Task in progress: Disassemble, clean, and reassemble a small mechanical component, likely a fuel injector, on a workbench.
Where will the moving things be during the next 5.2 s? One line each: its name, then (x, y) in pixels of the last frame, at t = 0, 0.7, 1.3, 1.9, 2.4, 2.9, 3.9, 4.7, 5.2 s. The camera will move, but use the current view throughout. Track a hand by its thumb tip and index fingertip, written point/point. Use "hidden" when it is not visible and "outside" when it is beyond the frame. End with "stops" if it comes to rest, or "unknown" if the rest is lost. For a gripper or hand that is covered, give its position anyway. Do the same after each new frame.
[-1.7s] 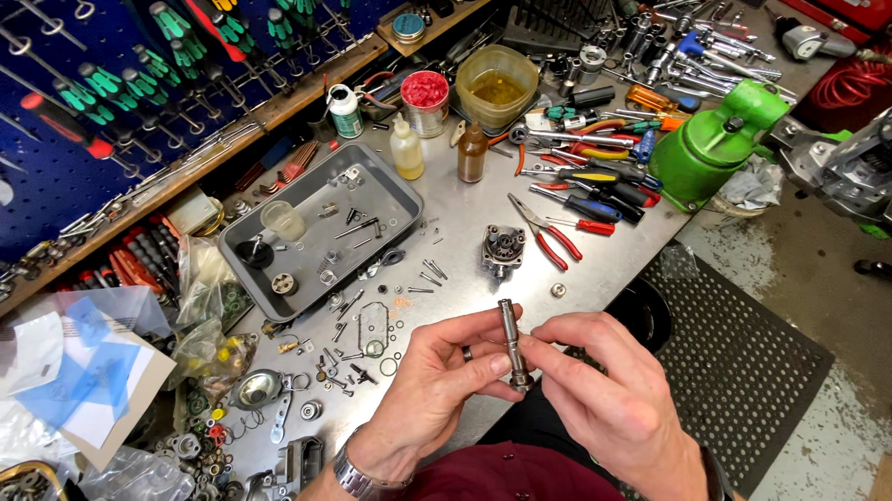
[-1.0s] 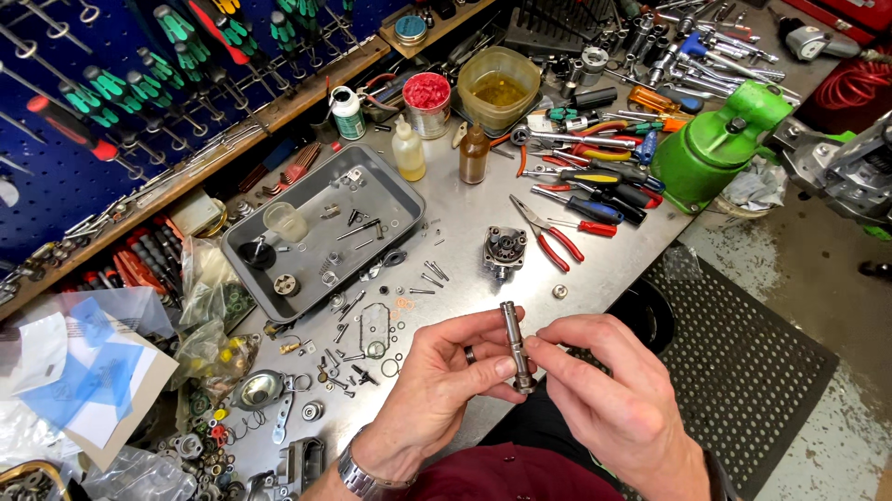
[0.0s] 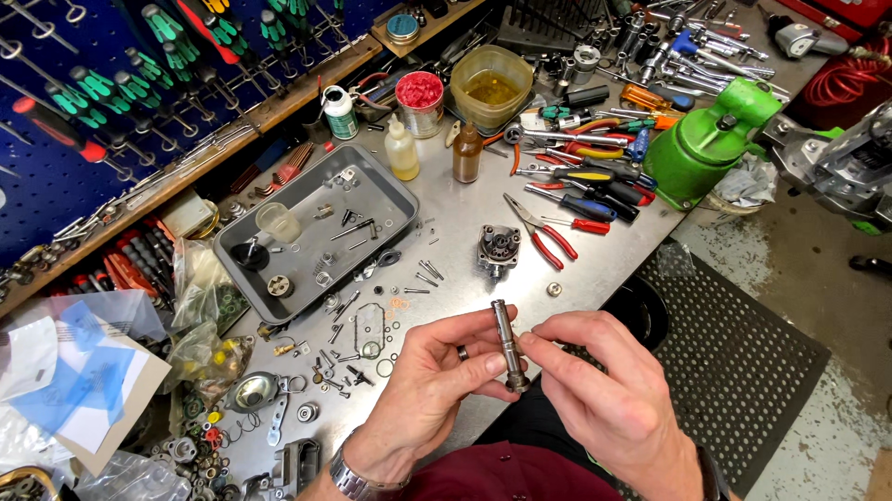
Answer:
steel plunger shaft: (507, 345) (510, 347) (511, 348) (513, 347) (511, 346) (510, 348) (512, 346) (511, 346) (489, 336)
left hand: (509, 361)/(518, 312) (511, 364)/(521, 314) (512, 365)/(519, 314) (509, 363)/(519, 313) (515, 363)/(523, 316) (512, 364)/(521, 321) (514, 368)/(517, 317) (514, 366)/(517, 318) (493, 355)/(495, 312)
right hand: (544, 350)/(526, 337) (542, 357)/(523, 344) (540, 360)/(523, 345) (543, 355)/(524, 342) (541, 361)/(524, 346) (537, 363)/(521, 344) (532, 361)/(517, 345) (538, 357)/(520, 344) (517, 339)/(505, 329)

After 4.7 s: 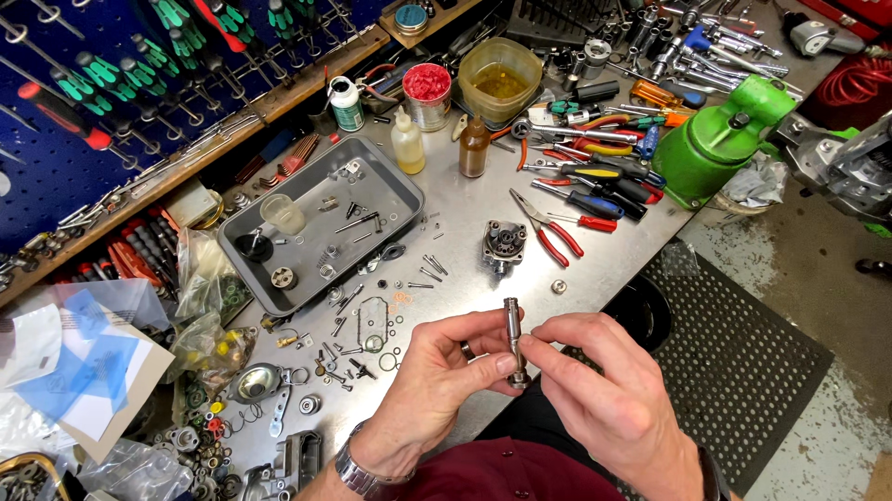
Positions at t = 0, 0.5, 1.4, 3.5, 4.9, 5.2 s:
steel plunger shaft: (514, 342) (492, 332) (496, 356) (514, 56) (620, 278) (616, 287)
left hand: (518, 362)/(521, 314) (496, 351)/(498, 308) (492, 361)/(490, 346) (432, 374)/(405, 354) (553, 299)/(550, 295) (547, 288)/(551, 270)
right hand: (542, 353)/(524, 340) (520, 335)/(508, 325) (506, 365)/(503, 344) (512, 60)/(514, 60) (636, 289)/(641, 275) (637, 295)/(636, 277)

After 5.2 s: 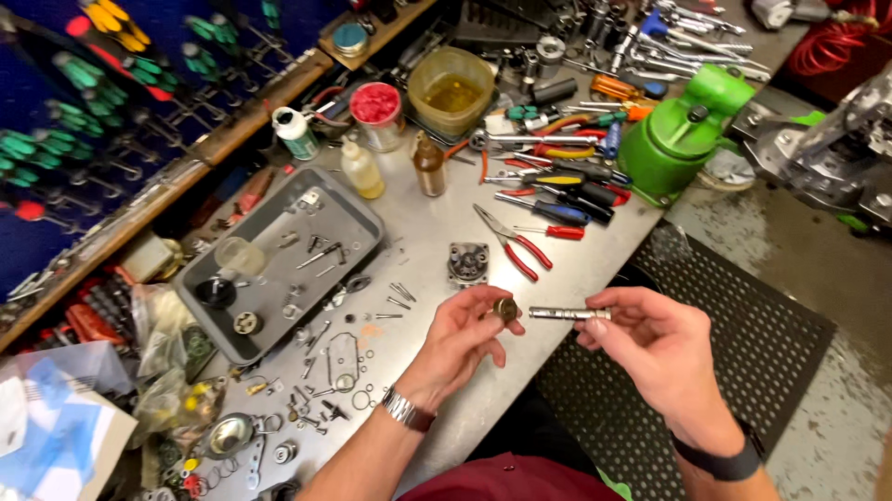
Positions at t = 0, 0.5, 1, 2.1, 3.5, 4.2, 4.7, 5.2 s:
steel plunger shaft: (569, 315) (504, 336) (497, 337) (458, 359) (454, 364) (446, 369) stops
small metal sleeve collar: (506, 309) (455, 334) (453, 341) (454, 362) (447, 366) (443, 369) (445, 368) (451, 370)
left hand: (501, 319)/(507, 297) (454, 351)/(462, 319) (457, 360)/(457, 326) (461, 379)/(455, 347) (453, 382)/(451, 353) stops
right hand: (590, 322)/(589, 302) (522, 352)/(526, 322) (518, 351)/(518, 321) (488, 375)/(482, 341) (479, 374)/(477, 354) (474, 384)/(473, 357) (473, 379)/(477, 368) (475, 362)/(484, 376)

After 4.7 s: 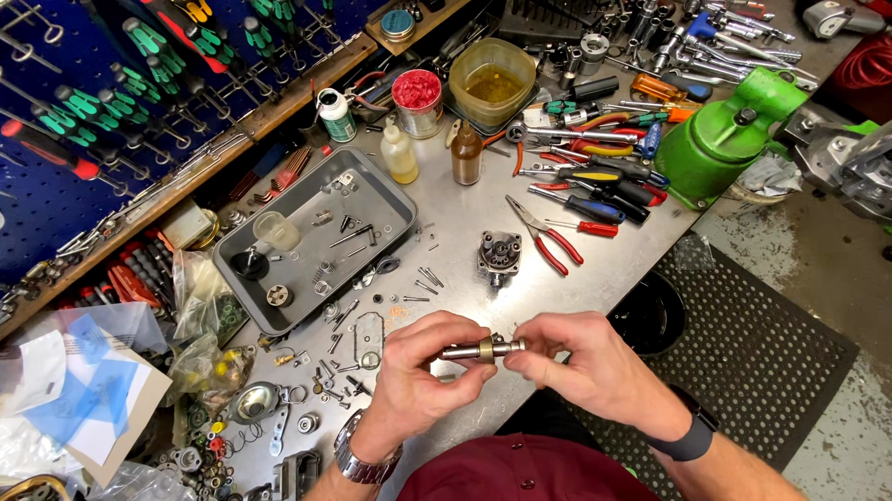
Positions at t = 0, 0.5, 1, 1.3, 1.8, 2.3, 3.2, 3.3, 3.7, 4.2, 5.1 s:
steel plunger shaft: (482, 349) (483, 351) (483, 350) (484, 352) (483, 358) (486, 355) (499, 348) stops
small metal sleeve collar: (486, 348) (493, 350) (493, 348) (493, 349) (501, 356) (500, 353) stops
right hand: (509, 363)/(513, 353) (514, 346)/(520, 361) (511, 357)/(511, 352) (514, 361)/(513, 352) (509, 362)/(514, 363) (513, 364)/(512, 355) (515, 362)/(508, 334) (512, 363)/(506, 334) (513, 363)/(503, 337) (514, 362)/(504, 336) (505, 365)/(498, 346)

